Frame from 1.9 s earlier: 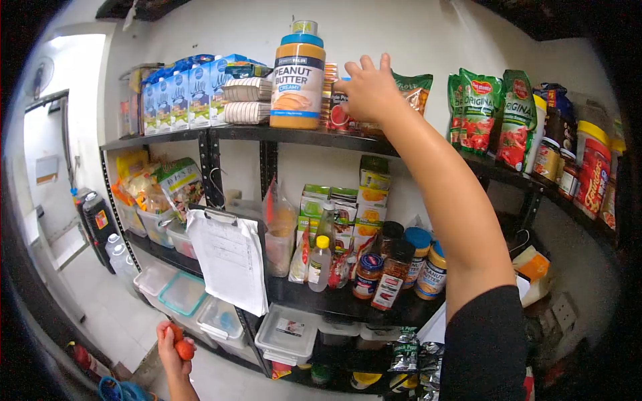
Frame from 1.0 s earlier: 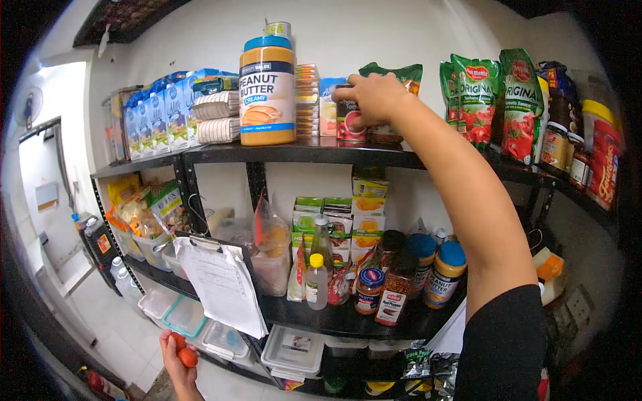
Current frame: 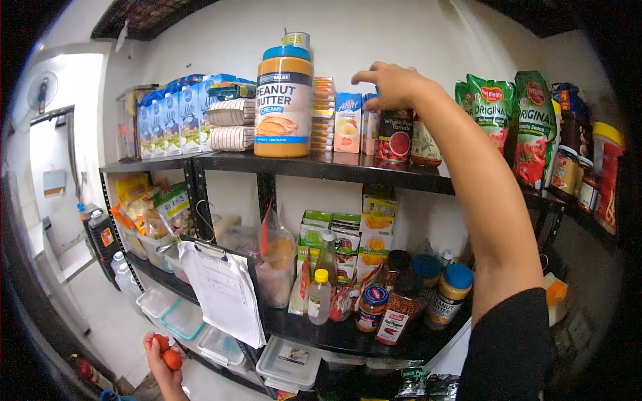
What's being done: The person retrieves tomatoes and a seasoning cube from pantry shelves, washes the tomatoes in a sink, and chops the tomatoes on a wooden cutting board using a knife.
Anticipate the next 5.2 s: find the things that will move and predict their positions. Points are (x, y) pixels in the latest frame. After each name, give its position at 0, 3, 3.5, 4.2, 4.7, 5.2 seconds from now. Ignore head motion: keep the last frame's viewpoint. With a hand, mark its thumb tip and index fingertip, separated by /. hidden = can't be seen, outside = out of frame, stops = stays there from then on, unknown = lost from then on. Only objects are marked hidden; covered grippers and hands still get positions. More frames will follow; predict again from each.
pair of red tomatoes: (167, 352) hidden hidden hidden (176, 334) (192, 335)
green Del Monte tomato sauce pouch: (535, 130) hidden hidden (454, 110) stops

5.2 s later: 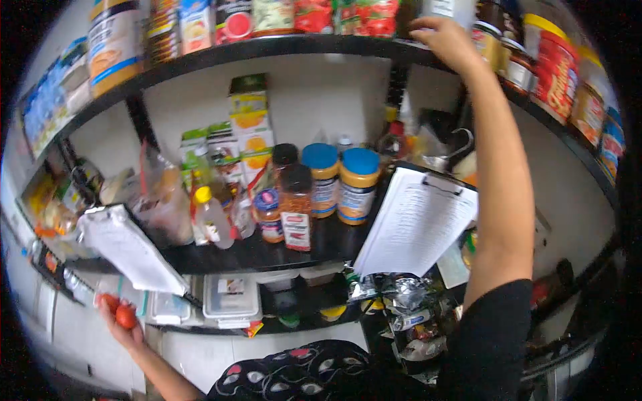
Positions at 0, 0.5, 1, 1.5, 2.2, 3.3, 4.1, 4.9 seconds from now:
pair of red tomatoes: (118, 310) (121, 337) (104, 337) (88, 344) (95, 387) (76, 360) hidden (62, 75)
left hand: (103, 304)/(101, 292) (100, 335)/(103, 321) (87, 339)/(89, 326) (74, 344)/(77, 336) (82, 389)/(82, 378) (55, 352)/(58, 342) (76, 81)/(72, 75) (75, 71)/(72, 65)
right hand: (414, 34)/(413, 25) (417, 26)/(416, 18) (432, 26)/(432, 13) (425, 63)/(429, 39) (412, 90)/(423, 58) (373, 153)/(375, 98) (239, 39)/(245, 29) (189, 34)/(183, 34)

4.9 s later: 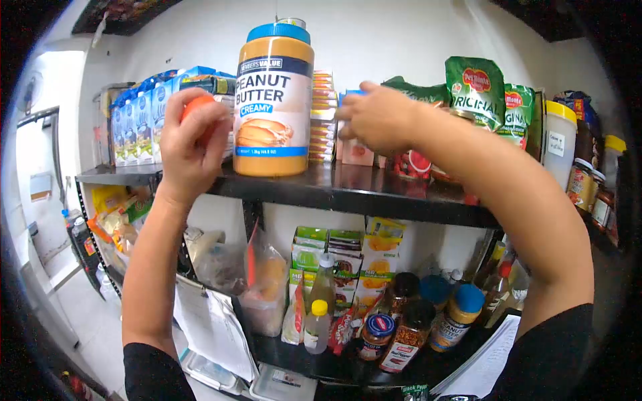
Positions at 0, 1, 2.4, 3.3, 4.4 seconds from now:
pair of red tomatoes: (199, 112) (200, 116) (196, 112) (175, 129) (203, 193)
small blue and pink cream carton: (356, 135) (374, 127) (383, 135) stops
left hand: (218, 119)/(219, 108) (218, 122)/(219, 109) (217, 120)/(219, 109) (200, 138)/(201, 126) (231, 216)/(226, 204)
right hand: (364, 142)/(353, 136) (364, 155)/(366, 149) (363, 124)/(354, 118) (357, 107)/(331, 98) (421, 123)/(415, 112)

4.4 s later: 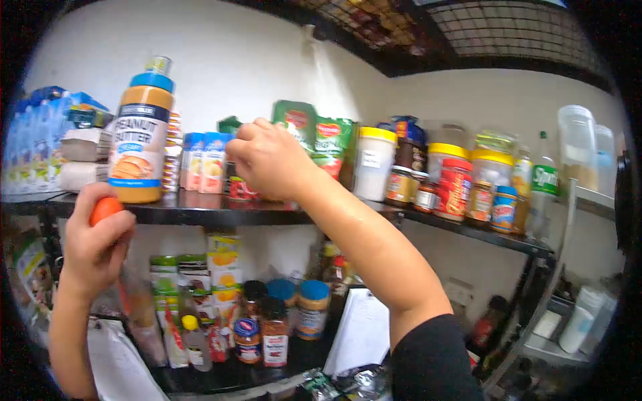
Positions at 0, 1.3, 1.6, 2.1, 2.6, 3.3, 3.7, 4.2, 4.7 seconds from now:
pair of red tomatoes: (106, 213) (207, 326) outside outside outside outside hidden outside outside
left hand: (123, 231)/(124, 219) (223, 331)/(221, 299) outside outside outside outside unknown
right hand: (242, 159)/(238, 152) (566, 367)/(569, 359) unknown

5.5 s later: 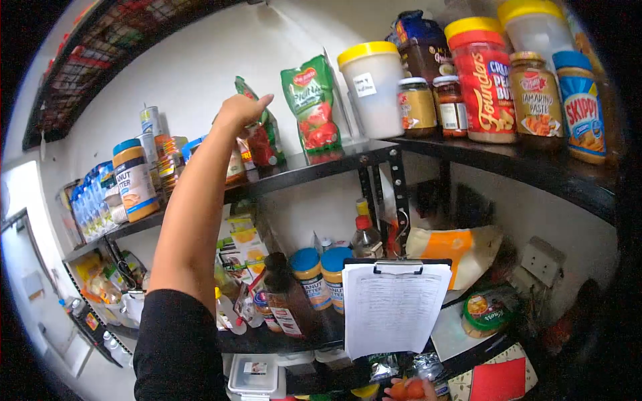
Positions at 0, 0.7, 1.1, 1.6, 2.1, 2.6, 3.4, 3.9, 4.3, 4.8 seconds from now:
pair of red tomatoes: (407, 389) (411, 388) (414, 388) (420, 385) (419, 381) (417, 378) (415, 373) (412, 372) hidden hidden
green Del Monte tomato sauce pouch: (261, 125) (314, 107) stops
glass jar of orange paste with gold lid: (235, 163) (235, 163) (235, 163) (274, 145) (287, 137) stops
green and orange Knorr pouch: (213, 130) (213, 130) (213, 130) (213, 130) (246, 138) (247, 142) (247, 139) (255, 135) stops
left hand: (269, 97)/(246, 112) (314, 80)/(307, 87) (230, 119)/(205, 111) (274, 115)/(260, 123) (239, 118)/(252, 114) (248, 134)/(247, 133) (251, 140)/(255, 132) (271, 137)/(282, 114) (253, 82)/(258, 74) unknown
right hand: (426, 380)/(406, 384) (424, 381)/(407, 385) (428, 379)/(407, 379) (429, 376)/(412, 379) (428, 371)/(413, 375) (428, 370)/(413, 374) (425, 366)/(410, 370) (421, 364)/(407, 369) (419, 364)/(404, 369) unknown

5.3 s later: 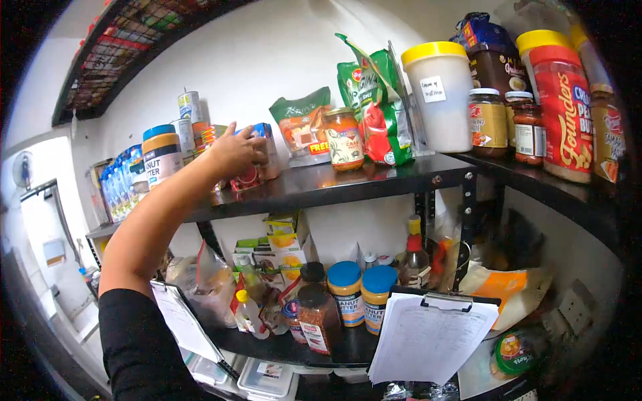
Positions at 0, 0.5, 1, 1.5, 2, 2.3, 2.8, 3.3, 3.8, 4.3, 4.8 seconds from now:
pair of red tomatoes: hidden outside outside outside outside (243, 393) (234, 369) (246, 357) (250, 356) (246, 358) (215, 374)
left hand: (246, 170)/(263, 159) (170, 144)/(192, 122) (176, 230)/(182, 217) (188, 315)/(187, 307) (267, 383)/(282, 387) (242, 373)/(264, 381) (228, 353)/(244, 358) (233, 338)/(250, 346) (238, 339)/(254, 345) (236, 339)/(250, 346) (210, 356)/(221, 364)
right hand: (432, 400)/outside (425, 399)/outside outside outside outside outside/(237, 385) (293, 379)/(300, 363) (330, 361)/(331, 347) (331, 365)/(330, 356) (332, 360)/(333, 353) (321, 377)/(322, 372)

